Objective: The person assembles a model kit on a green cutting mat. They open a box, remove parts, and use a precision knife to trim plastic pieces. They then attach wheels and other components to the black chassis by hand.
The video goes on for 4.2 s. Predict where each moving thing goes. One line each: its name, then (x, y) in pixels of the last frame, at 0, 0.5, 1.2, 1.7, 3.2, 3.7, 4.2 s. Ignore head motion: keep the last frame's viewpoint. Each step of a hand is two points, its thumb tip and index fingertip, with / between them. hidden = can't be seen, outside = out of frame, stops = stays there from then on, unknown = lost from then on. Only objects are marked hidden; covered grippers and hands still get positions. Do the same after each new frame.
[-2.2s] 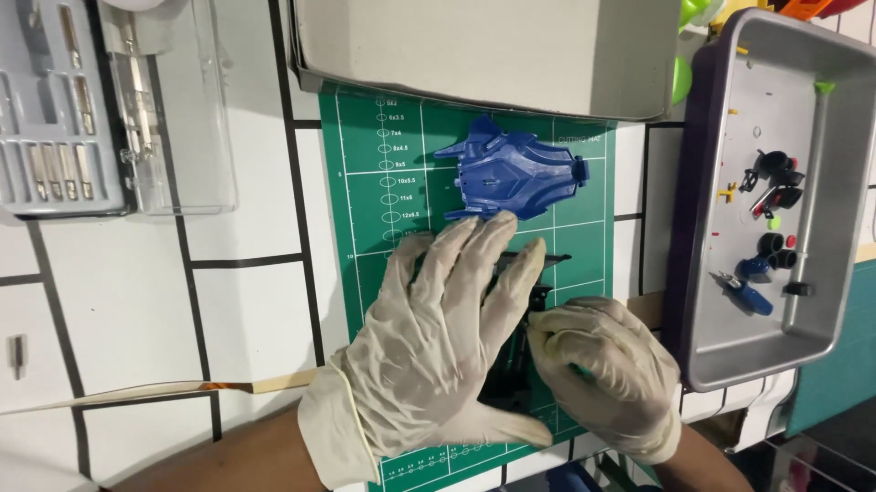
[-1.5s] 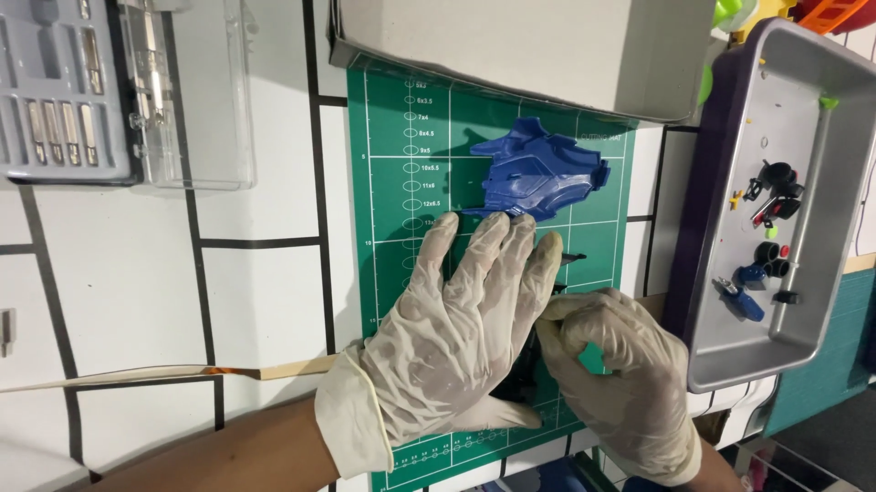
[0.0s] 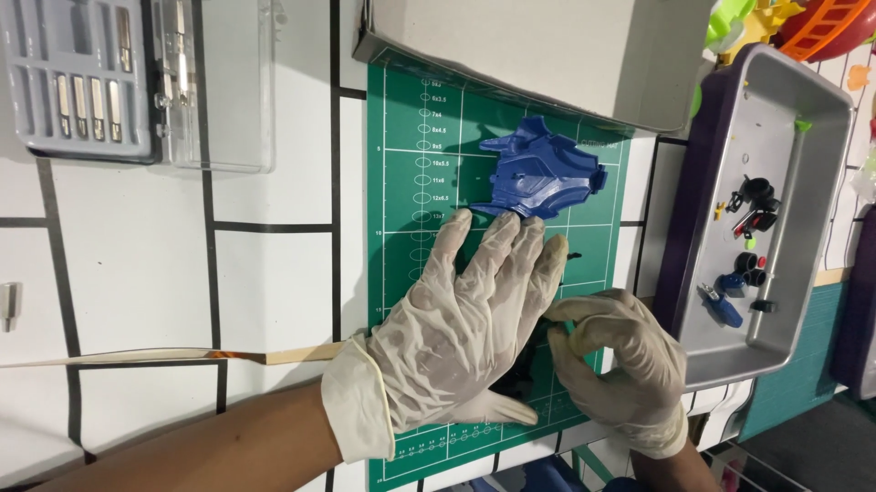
black model car chassis: (520, 358) (519, 366) (535, 354) (551, 369) (538, 372) stops
blue-handled precision knife: (721, 306) (721, 306) (721, 306) (770, 313) (600, 336) (611, 324) (626, 314)
left hand: (513, 292)/(559, 248) (514, 290)/(563, 248) (551, 448)/(573, 261) (564, 448)/(583, 261) (539, 464)/(584, 275) (533, 463)/(583, 276) (555, 461)/(552, 339)
right hand: (557, 323)/(580, 352) (536, 336)/(569, 353) (777, 331)/(788, 298) (762, 321)/(768, 310) (595, 356)/(576, 320) (604, 340)/(585, 313) (630, 330)/(594, 309)

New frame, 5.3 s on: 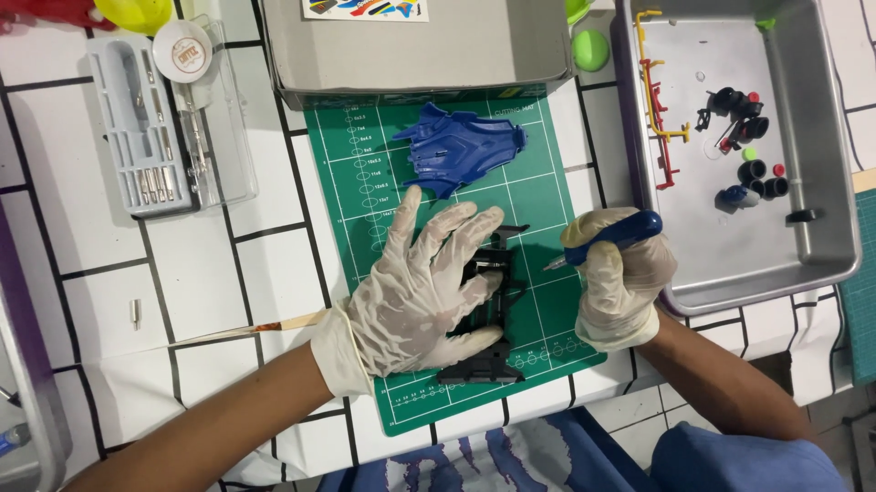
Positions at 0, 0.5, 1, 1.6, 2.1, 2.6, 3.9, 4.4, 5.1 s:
blue-handled precision knife: (610, 238) (589, 234) (566, 248) stops
left hand: (504, 337)/(485, 282) (496, 293)/(512, 229) (513, 345)/(496, 240) (502, 397)/(511, 237) (499, 398)/(514, 239) (473, 279)/(514, 235) (503, 395)/(509, 236) (501, 401)/(509, 233) (497, 408)/(512, 236)
right hand: (604, 241)/(584, 232) (561, 242)/(584, 274) (511, 303)/(516, 286) (501, 294)/(499, 280) (509, 289)/(496, 280) (524, 292)/(525, 252) (497, 300)/(486, 274) (497, 302)/(494, 291) (513, 298)/(504, 293)

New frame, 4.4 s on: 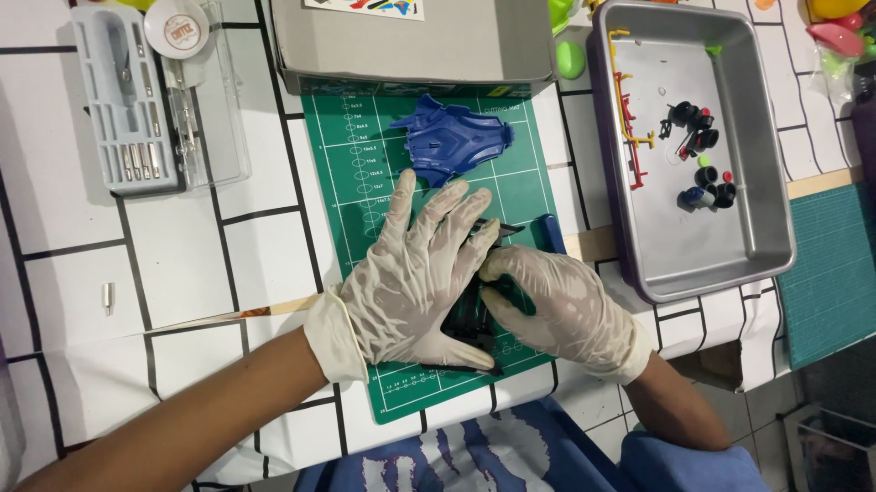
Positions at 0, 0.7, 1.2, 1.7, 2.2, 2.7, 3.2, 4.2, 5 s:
left hand: (491, 383)/(501, 219) (488, 389)/(504, 221) (486, 388)/(507, 222) (487, 391)/(507, 223) (488, 389)/(507, 225) (487, 382)/(505, 223) (492, 368)/(503, 224) (455, 269)/(504, 226) (488, 389)/(501, 227)
right hand: (489, 285)/(487, 273) (505, 280)/(498, 274) (517, 271)/(503, 265) (511, 280)/(497, 265) (526, 282)/(507, 260) (528, 282)/(506, 267) (547, 289)/(555, 263) (512, 287)/(503, 275) (493, 276)/(490, 265)

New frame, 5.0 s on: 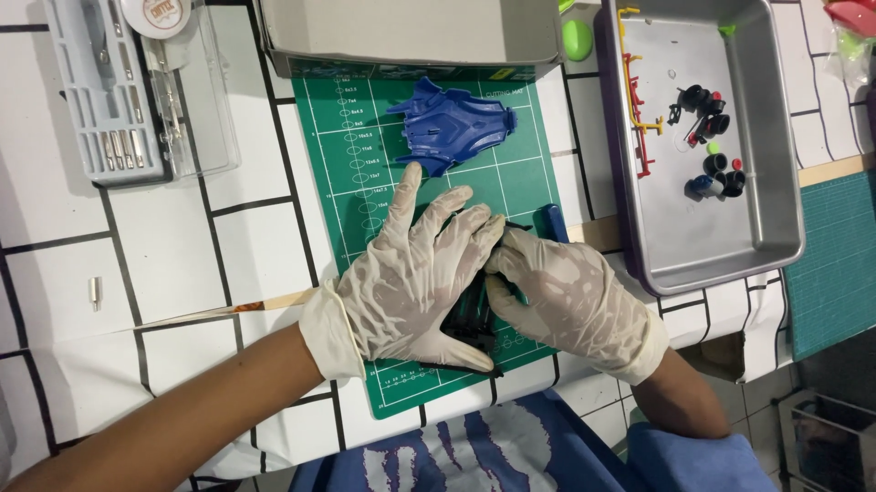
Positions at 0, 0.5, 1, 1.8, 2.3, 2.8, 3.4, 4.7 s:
small silver and blue motor: (702, 186) (702, 186) (702, 186) (702, 186) (771, 155) (711, 190) (698, 197) (698, 197)
left hand: (490, 383)/(505, 217) (490, 385)/(504, 218) (486, 390)/(508, 218) (496, 368)/(497, 195) (490, 367)/(492, 199) (493, 366)/(491, 198) (493, 367)/(494, 197) (498, 366)/(498, 198)
right hand: (496, 268)/(493, 257) (502, 275)/(488, 270) (518, 265)/(492, 266) (741, 191)/(746, 162) (778, 167)/(786, 136) (714, 195)/(718, 176) (765, 178)/(766, 148) (736, 129)/(782, 61)

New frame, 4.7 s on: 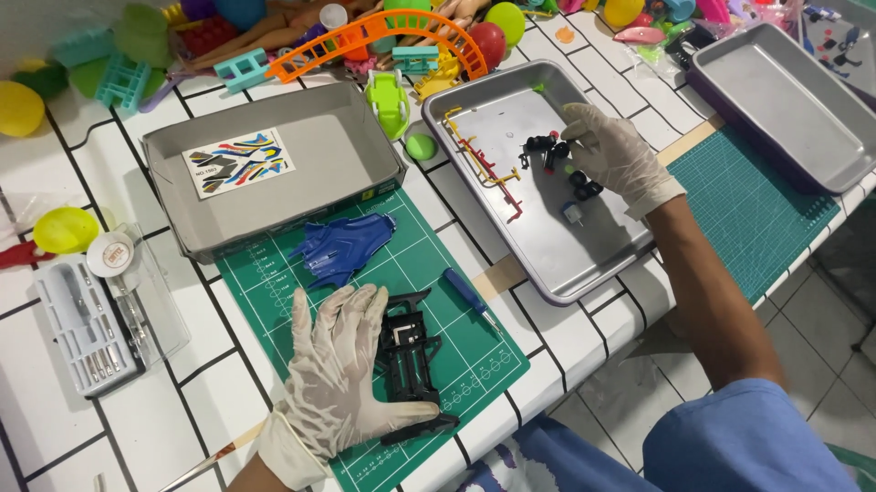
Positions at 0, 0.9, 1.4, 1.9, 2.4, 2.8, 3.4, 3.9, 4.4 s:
black model car chassis: (408, 364) (408, 365) (405, 366) (408, 364) (396, 350) stops
black wheel with tire: (560, 150) (560, 147) (560, 148) (588, 157) (408, 363) (399, 359) (405, 369) (411, 372) (411, 361)
left hand: (444, 421)/(383, 287) (443, 420)/(383, 288) (440, 418)/(381, 290) (434, 395)/(385, 293) (413, 390)/(390, 349) (403, 375)/(388, 346) (412, 390)/(394, 377) (414, 395)/(393, 365) (403, 378)/(394, 379)
right hand: (572, 154)/(564, 104) (566, 155)/(563, 135) (562, 160)/(557, 138) (592, 166)/(597, 142) (417, 378)/(424, 349) (413, 362)/(416, 347) (399, 399)/(396, 347) (415, 377)/(409, 350) (416, 359)/(420, 345)

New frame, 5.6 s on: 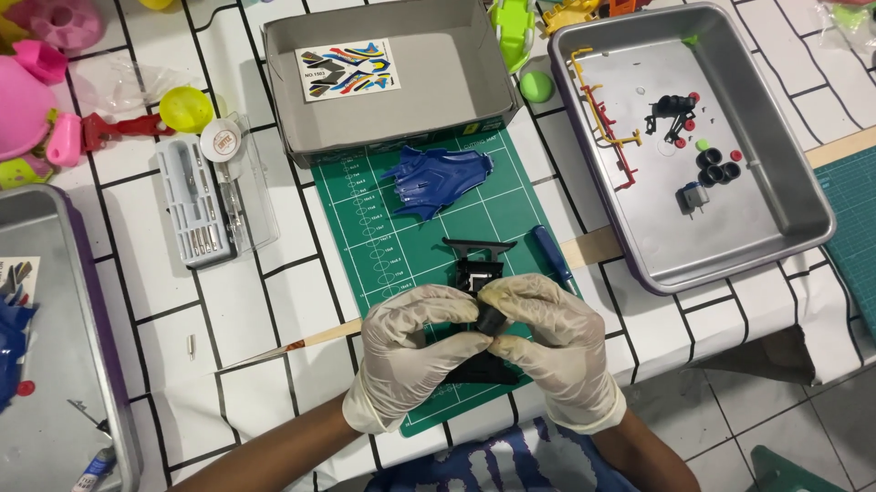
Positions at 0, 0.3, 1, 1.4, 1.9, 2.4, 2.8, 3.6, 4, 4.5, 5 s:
black wheel with tire: (490, 320) (491, 321) (496, 334) (494, 332) (486, 321) (485, 316) (494, 340) (497, 366) (490, 320) (535, 318) (496, 338)
left hand: (491, 333)/(481, 316) (487, 329)/(481, 322) (490, 348)/(489, 318) (490, 346)/(485, 324) (487, 334)/(475, 321) (491, 336)/(479, 304) (500, 355)/(489, 322) (494, 382)/(485, 358) (486, 332)/(478, 310) (466, 314)/(452, 339) (493, 359)/(484, 327)
right hand: (492, 340)/(495, 297) (484, 350)/(496, 294) (497, 352)/(502, 316) (500, 349)/(498, 308) (501, 324)/(507, 296) (497, 325)/(508, 307) (508, 341)/(507, 320) (522, 366)/(502, 353) (502, 330)/(502, 302) (542, 332)/(528, 304) (502, 350)/(507, 316)

